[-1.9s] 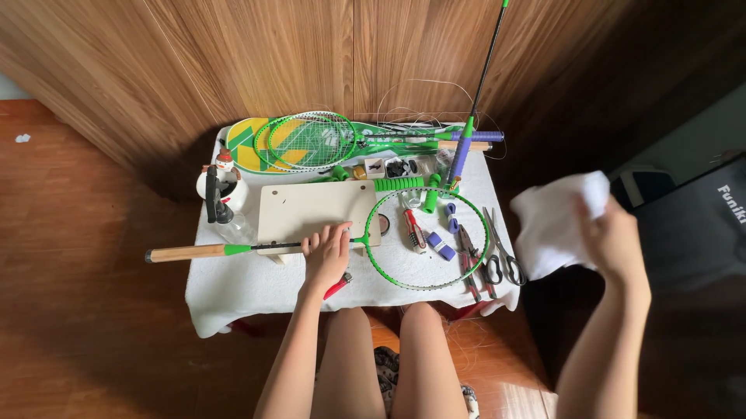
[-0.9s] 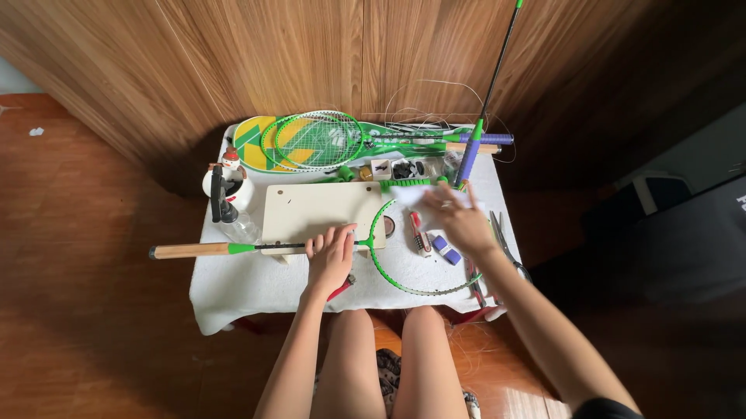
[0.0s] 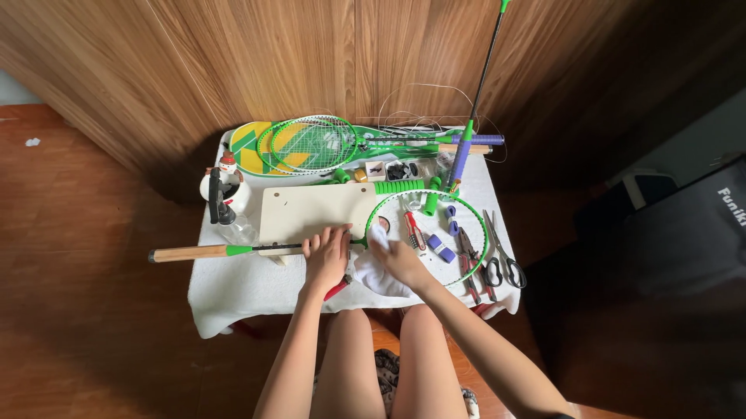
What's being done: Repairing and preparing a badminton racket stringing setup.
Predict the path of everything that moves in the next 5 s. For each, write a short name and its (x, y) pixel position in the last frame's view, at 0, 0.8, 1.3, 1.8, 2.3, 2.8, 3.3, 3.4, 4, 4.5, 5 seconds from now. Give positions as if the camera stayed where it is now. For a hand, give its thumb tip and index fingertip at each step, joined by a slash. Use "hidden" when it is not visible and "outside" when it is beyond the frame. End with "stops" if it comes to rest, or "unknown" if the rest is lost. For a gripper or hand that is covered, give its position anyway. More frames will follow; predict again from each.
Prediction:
white cloth: (378, 265) (509, 210) (399, 192) (402, 286) (414, 297) (424, 289) (520, 188) (467, 205) (471, 242) (378, 284) (462, 319)
left hand: (348, 239)/(349, 225) (348, 241)/(350, 228) (348, 242)/(349, 229) (347, 242)/(349, 229) (348, 240)/(350, 228) (346, 242)/(349, 229) (350, 240)/(352, 228) (350, 240)/(352, 228) (348, 240)/(350, 228) (348, 243)/(341, 221) (337, 267)/(342, 225)
right hand: (373, 246)/(382, 262) (506, 190)/(513, 204) (378, 220)/(370, 211) (415, 298)/(397, 277) (423, 293)/(411, 287) (429, 295)/(423, 286) (514, 216)/(512, 212) (474, 214)/(475, 207) (470, 282)/(464, 259) (382, 304)/(381, 293) (488, 307)/(468, 312)

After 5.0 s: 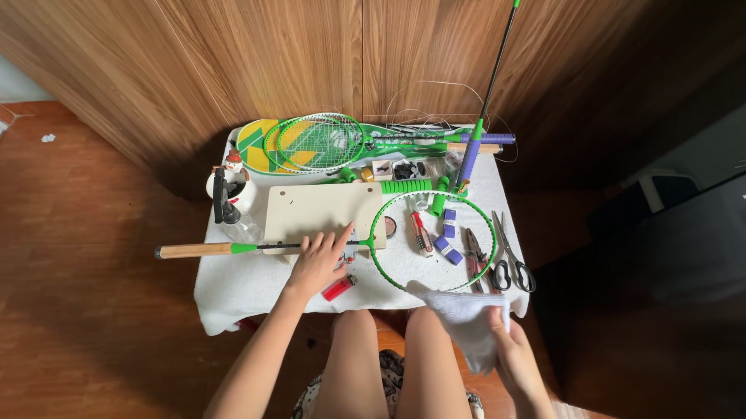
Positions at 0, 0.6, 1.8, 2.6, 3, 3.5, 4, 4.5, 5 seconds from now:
white cloth: (469, 321) (422, 321) (322, 207) (314, 209) (314, 209) (314, 209) (314, 209) (325, 207) (85, 120)
white ceramic snowman cup: (231, 187) (231, 187) (231, 187) (232, 188) (173, 152) (365, 165) (476, 206) (484, 218) (495, 212)
left hand: (343, 265)/(348, 224) (366, 286)/(358, 243) (294, 223)/(311, 213) (232, 203)/(226, 207) (168, 157)/(169, 152) (307, 173)/(335, 163) (341, 187)/(335, 153) (322, 223)/(326, 192) (69, 104)/(28, 102)
right hand: (495, 310)/(475, 314) (472, 293)/(446, 289) (355, 205)/(336, 205) (454, 312)/(444, 294) (469, 312)/(454, 296) (397, 252)/(378, 189) (515, 226)/(439, 197) (537, 228)/(451, 202) (460, 242)/(563, 218)

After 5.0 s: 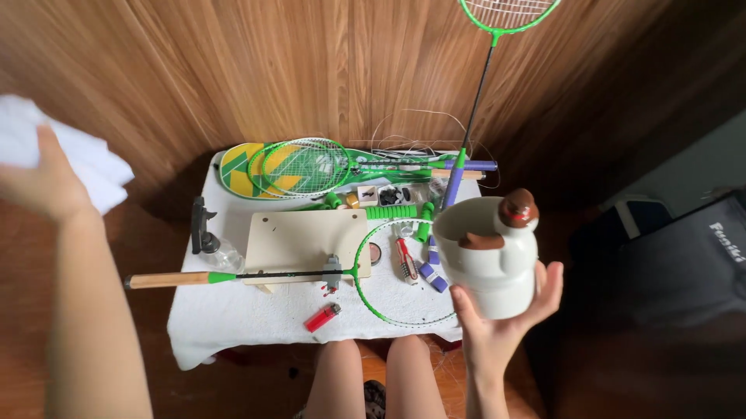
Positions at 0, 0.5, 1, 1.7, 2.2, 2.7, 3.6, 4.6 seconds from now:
white cloth: (68, 157) (199, 243) (210, 258) stops
white ceramic snowman cup: (487, 256) (494, 273) (497, 300) (386, 319) (402, 376) (408, 390) (411, 385) (395, 374)
thin clear racket string: hidden hidden hidden (389, 332) (410, 410) outside outside (427, 413)
left hand: (52, 141)/(8, 139) (189, 237)/(196, 242) (150, 222)/(140, 213) (351, 343)/(381, 304) (348, 414)/(388, 324) outside/(383, 327) (359, 418)/(385, 335) (330, 390)/(387, 346)
right hand: (452, 290)/(556, 268) (455, 305)/(576, 284) (449, 314)/(585, 342) outside/(444, 370) outside/(471, 412) outside outside outside

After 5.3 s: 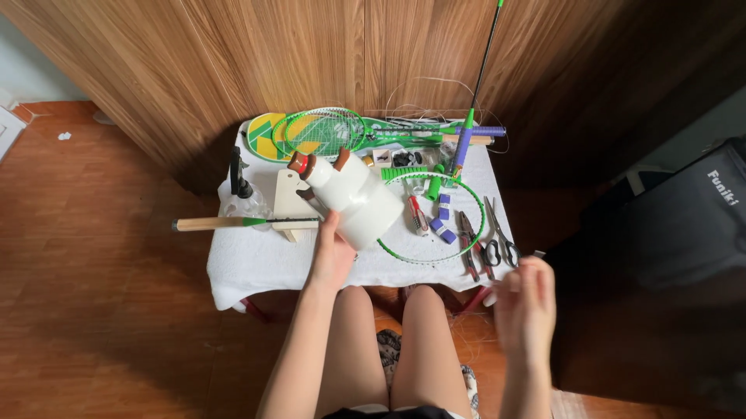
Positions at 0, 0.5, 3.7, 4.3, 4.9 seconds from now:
white ceramic snowman cup: (353, 201) (350, 214) (310, 181) stops
thin clear racket string: (449, 256) (556, 288) hidden (429, 317) (411, 323)
left hand: (327, 213)/(349, 196) (315, 212)/(358, 210) (330, 198)/(276, 172) (419, 325)/(425, 331) (394, 322)/(406, 325)
right hand: (526, 268)/(517, 267) (647, 300)/(635, 305) (621, 385)/(616, 383) (429, 314)/(423, 311) (496, 253)/(511, 257)

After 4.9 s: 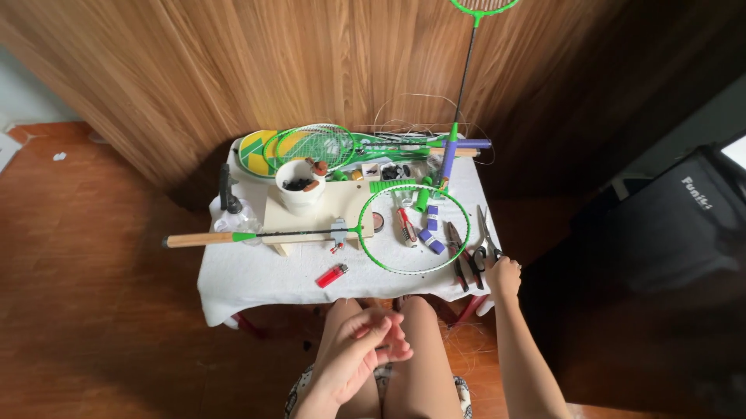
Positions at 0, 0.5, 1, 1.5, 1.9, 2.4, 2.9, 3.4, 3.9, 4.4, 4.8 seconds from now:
black-handled scissors: (488, 240) (516, 246) (431, 312) (426, 308) (427, 310) (424, 315) (418, 319) (500, 264) (493, 240) stops
thin clear racket string: (400, 320) (409, 331) (410, 288) (410, 292) (410, 291) (405, 291) (402, 289) (386, 288) (388, 280) (412, 278) (428, 281)
left hand: (383, 319)/(395, 322) (398, 296)/(409, 294) (401, 279)/(406, 272) (405, 293)/(407, 280) (401, 293)/(404, 283) (398, 292)/(400, 284) (396, 292)/(395, 283) (382, 281)/(378, 275) (373, 276)/(374, 272) (403, 277)/(404, 273) (401, 285)/(404, 282)
right hand: (486, 255)/(501, 258) (501, 267)/(507, 269) (429, 353)/(416, 338) (412, 338)/(414, 327) (418, 334)/(420, 343) (411, 341)/(417, 344) (408, 345)/(412, 350) (481, 292)/(485, 292) (491, 254)/(504, 245) (423, 285)/(417, 275) (448, 282)/(449, 284)

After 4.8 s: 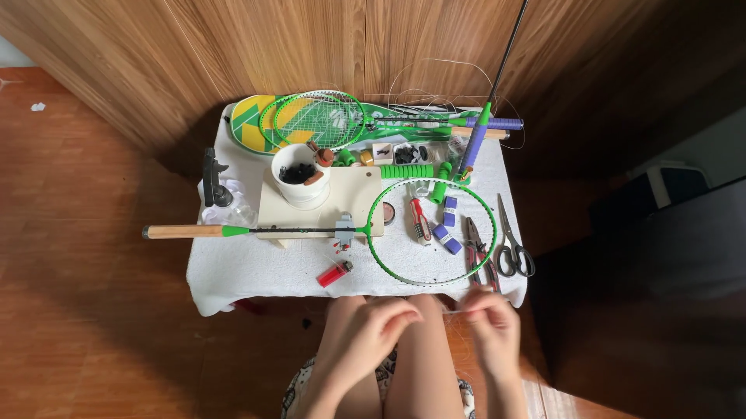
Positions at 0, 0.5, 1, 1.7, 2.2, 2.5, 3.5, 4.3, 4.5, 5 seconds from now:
thin clear racket string: (444, 312) (439, 242) (433, 234) (431, 233) (431, 233) (430, 233) (430, 234) (441, 295) (447, 303) (448, 299)
left hand: (413, 320)/(417, 316) (352, 246)/(347, 245) (347, 235)/(339, 235) (348, 236)/(338, 239) (348, 235)/(337, 238) (348, 235)/(337, 238) (348, 234)/(337, 238) (384, 292)/(374, 290) (383, 298)/(372, 296) (383, 298)/(372, 298)
right hand: (467, 310)/(468, 312) (538, 243)/(533, 240) (523, 236)/(518, 235) (522, 232)/(516, 233) (521, 235)/(518, 234) (521, 235)/(518, 233) (523, 235)/(518, 233) (522, 233)/(512, 230) (506, 238)/(504, 229) (507, 238)/(504, 229)

